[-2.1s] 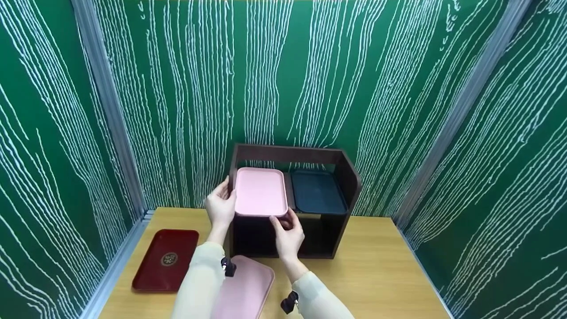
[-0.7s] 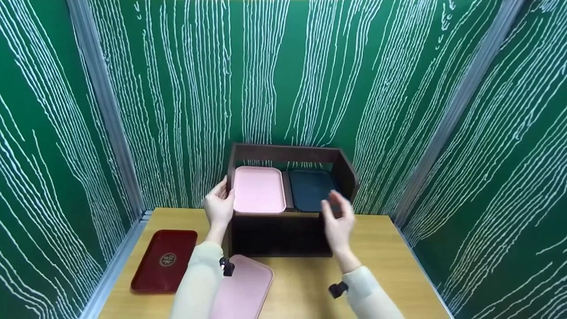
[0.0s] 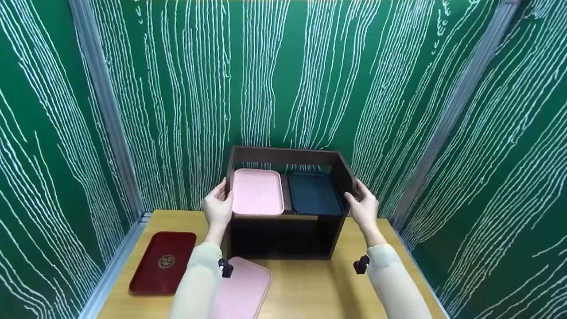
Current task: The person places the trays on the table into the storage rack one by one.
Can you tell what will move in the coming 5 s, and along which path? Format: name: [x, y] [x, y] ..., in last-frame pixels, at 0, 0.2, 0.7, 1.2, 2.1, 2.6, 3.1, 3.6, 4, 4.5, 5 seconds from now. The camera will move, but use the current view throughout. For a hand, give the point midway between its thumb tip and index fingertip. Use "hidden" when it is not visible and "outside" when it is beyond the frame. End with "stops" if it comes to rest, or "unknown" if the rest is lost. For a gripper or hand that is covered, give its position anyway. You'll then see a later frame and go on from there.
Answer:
left hand: [241, 184] [240, 183] [241, 183] [241, 183] [231, 236] [219, 284] [215, 300] stops

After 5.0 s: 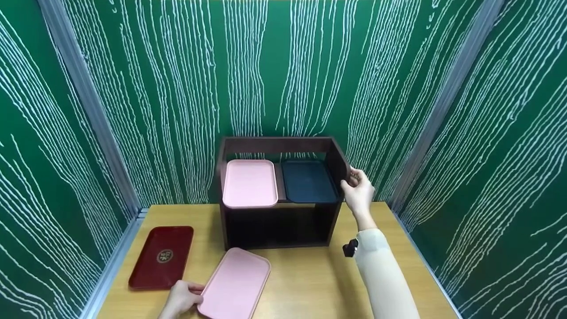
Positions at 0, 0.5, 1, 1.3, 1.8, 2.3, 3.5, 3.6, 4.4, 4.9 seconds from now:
pink tray: [235, 284] [236, 283] [237, 282] [242, 279] [250, 274] [265, 264] [297, 245] [299, 245] [305, 244] [305, 242]
left hand: [213, 293] [215, 290] [217, 290] [222, 289] [232, 283] [249, 274] [287, 260] [288, 259] [296, 259] [298, 258]

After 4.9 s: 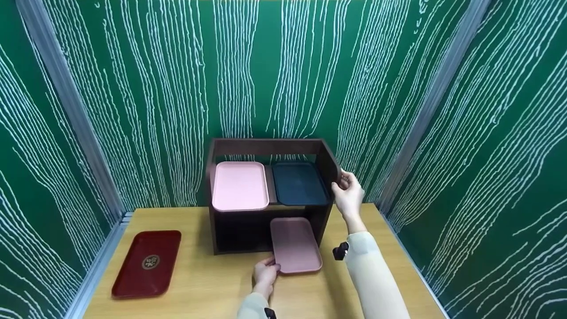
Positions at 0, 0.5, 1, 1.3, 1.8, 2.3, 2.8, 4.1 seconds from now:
pink tray: [296, 245] [295, 245] [296, 244] [295, 241] [293, 236] [292, 233] stops
left hand: [289, 261] [292, 263] [295, 265] [295, 262] [294, 262] [294, 260] [293, 255] [280, 253]

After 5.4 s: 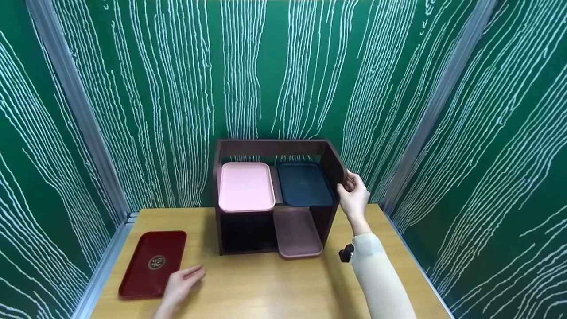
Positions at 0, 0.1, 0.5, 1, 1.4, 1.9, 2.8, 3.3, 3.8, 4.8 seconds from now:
dark red tray with gold emblem: [157, 262] [157, 262] [157, 262] [157, 262] [157, 262] [157, 262] [157, 262] [156, 261] [156, 261] [162, 246]
left hand: [213, 267] [202, 267] [164, 269] [143, 269] [137, 274] [134, 283] [136, 281] [140, 278] [136, 281] [143, 273]

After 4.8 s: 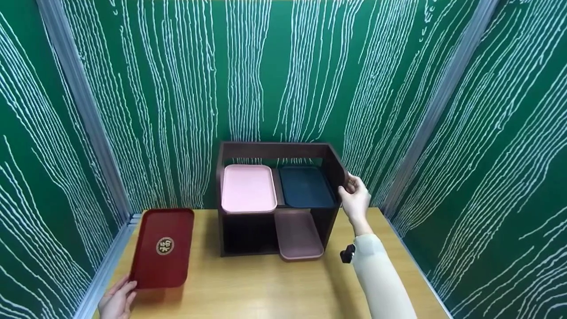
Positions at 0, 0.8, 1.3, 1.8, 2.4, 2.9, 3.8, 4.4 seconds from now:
dark red tray with gold emblem: [165, 246] [187, 258] [204, 269] [225, 273] [246, 263] [252, 254] [251, 238] hidden
left hand: [145, 273] [161, 276] [177, 278] [200, 275] [224, 273] [236, 269] [241, 260] unknown

